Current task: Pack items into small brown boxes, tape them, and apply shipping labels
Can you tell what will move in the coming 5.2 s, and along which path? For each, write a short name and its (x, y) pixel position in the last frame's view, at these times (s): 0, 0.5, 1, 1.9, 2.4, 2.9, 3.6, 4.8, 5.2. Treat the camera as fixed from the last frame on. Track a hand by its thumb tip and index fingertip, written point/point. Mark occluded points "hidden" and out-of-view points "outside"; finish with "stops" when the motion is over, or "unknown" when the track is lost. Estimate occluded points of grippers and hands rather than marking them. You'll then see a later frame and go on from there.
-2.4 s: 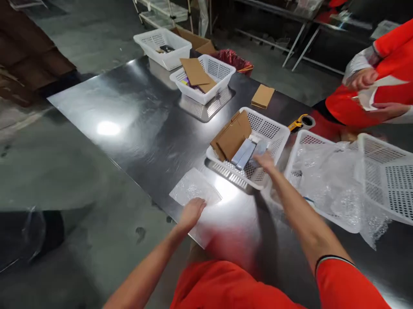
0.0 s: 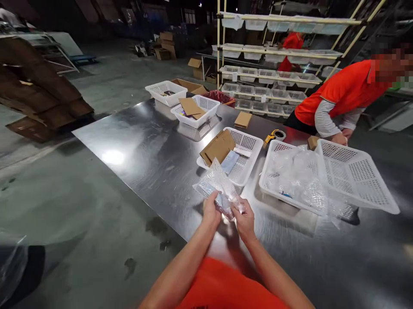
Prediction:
bubble wrap sheet: (218, 187) (251, 202) (253, 207) (337, 233) (323, 221) (317, 211) (284, 222) (295, 177) (278, 190)
slim light blue packaged item: (219, 199) (245, 207) (255, 209) (338, 231) (323, 220) (317, 211) (285, 219) (294, 176) (279, 191)
bubble wrap sheet: hidden hidden hidden (291, 158) (268, 147) (259, 174) (243, 219) stops
small brown cardboard box: (218, 147) (218, 147) (218, 147) (218, 147) (218, 147) (218, 147) (218, 147) (217, 146) (215, 135)
left hand: (217, 191)/(215, 191) (237, 194)/(241, 194) (245, 187)/(243, 188) (291, 166)/(288, 156) (259, 153)/(257, 152) unknown
right hand: (231, 205)/(232, 198) (256, 218)/(258, 207) (258, 226)/(261, 211) (320, 231)/(332, 233) (312, 223)/(326, 224) (303, 211)/(316, 212) (277, 232)/(279, 221) (284, 181)/(292, 180) (273, 197)/(279, 192)

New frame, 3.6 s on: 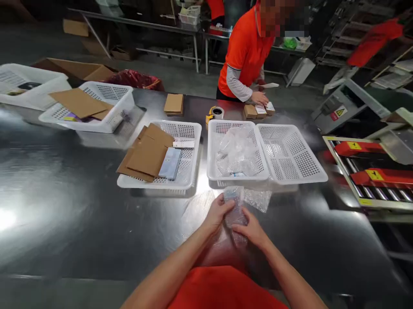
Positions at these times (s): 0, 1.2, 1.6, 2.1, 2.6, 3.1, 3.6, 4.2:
bubble wrap sheet: (235, 213) (237, 158) (227, 176) (257, 205) stops
slim light blue packaged item: (235, 209) (236, 157) (228, 177) (258, 207) stops
small brown cardboard box: (148, 152) (149, 151) (120, 145) (200, 219) (189, 228) (173, 237) (204, 220) (233, 203)
left hand: (239, 202)/(238, 194) (136, 157)/(126, 156) (99, 166)/(94, 172) (186, 245)/(188, 244) (162, 241)/(163, 238) (160, 253)/(159, 241) unknown
right hand: (234, 222)/(235, 208) (229, 166)/(237, 161) (226, 185)/(230, 177) (222, 197)/(227, 182) (203, 214)/(210, 193) (186, 228)/(183, 216) (185, 211)/(186, 221) (235, 219)/(229, 211)

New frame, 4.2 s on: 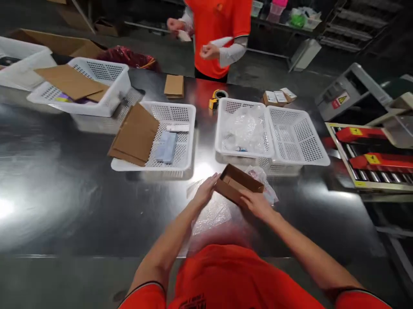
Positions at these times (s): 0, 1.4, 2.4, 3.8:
bubble wrap sheet: (265, 184) (234, 185) (245, 192) hidden
slim light blue packaged item: (266, 186) (234, 185) (244, 192) hidden
small brown cardboard box: (239, 185) (238, 189) (245, 194) (198, 138)
white perforated plastic basket: (158, 137) (158, 137) (158, 137) (144, 134)
left hand: (215, 187)/(217, 176) (226, 170)/(229, 168) (243, 195)/(237, 189) (164, 166)/(168, 162)
right hand: (242, 199)/(236, 193) (242, 199)/(236, 185) (255, 193)/(249, 188) (199, 150)/(202, 137)

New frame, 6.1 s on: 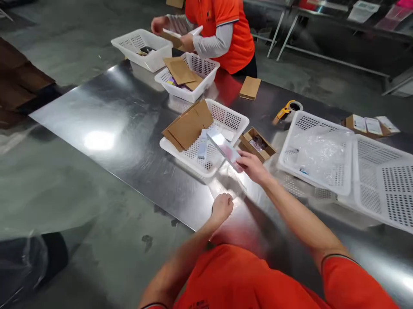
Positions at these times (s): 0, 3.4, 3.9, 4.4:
bubble wrap sheet: (227, 191) outside (212, 273) (249, 183)
slim light blue packaged item: (225, 150) outside (210, 268) (249, 184)
right hand: (233, 159)/(229, 153) outside (228, 272)/(215, 245) (246, 194)/(258, 181)

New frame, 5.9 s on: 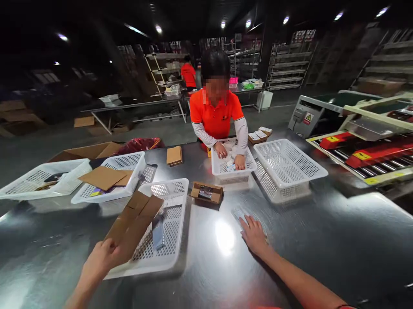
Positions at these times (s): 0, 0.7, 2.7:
bubble wrap sheet: (253, 230) (256, 218) (256, 218)
slim light blue packaged item: (253, 230) (257, 218) (257, 218)
small brown cardboard box: (134, 226) (221, 271) (223, 263)
left hand: (119, 242)/(117, 248) (214, 291)/(212, 288) (211, 292)/(196, 273)
right hand: (247, 230)/(241, 219) (220, 237)/(222, 213) unknown

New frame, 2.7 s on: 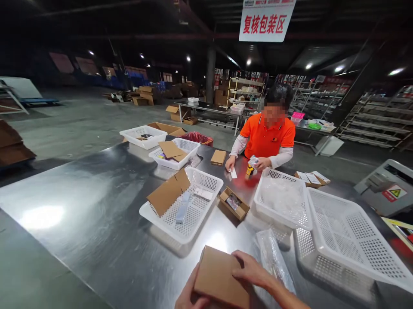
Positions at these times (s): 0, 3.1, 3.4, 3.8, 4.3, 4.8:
bubble wrap sheet: (274, 260) hidden (222, 264) hidden hidden hidden
slim light blue packaged item: (274, 261) hidden (222, 264) hidden hidden hidden
small brown cardboard box: (223, 276) hidden (225, 270) (222, 266) (222, 248) (224, 214)

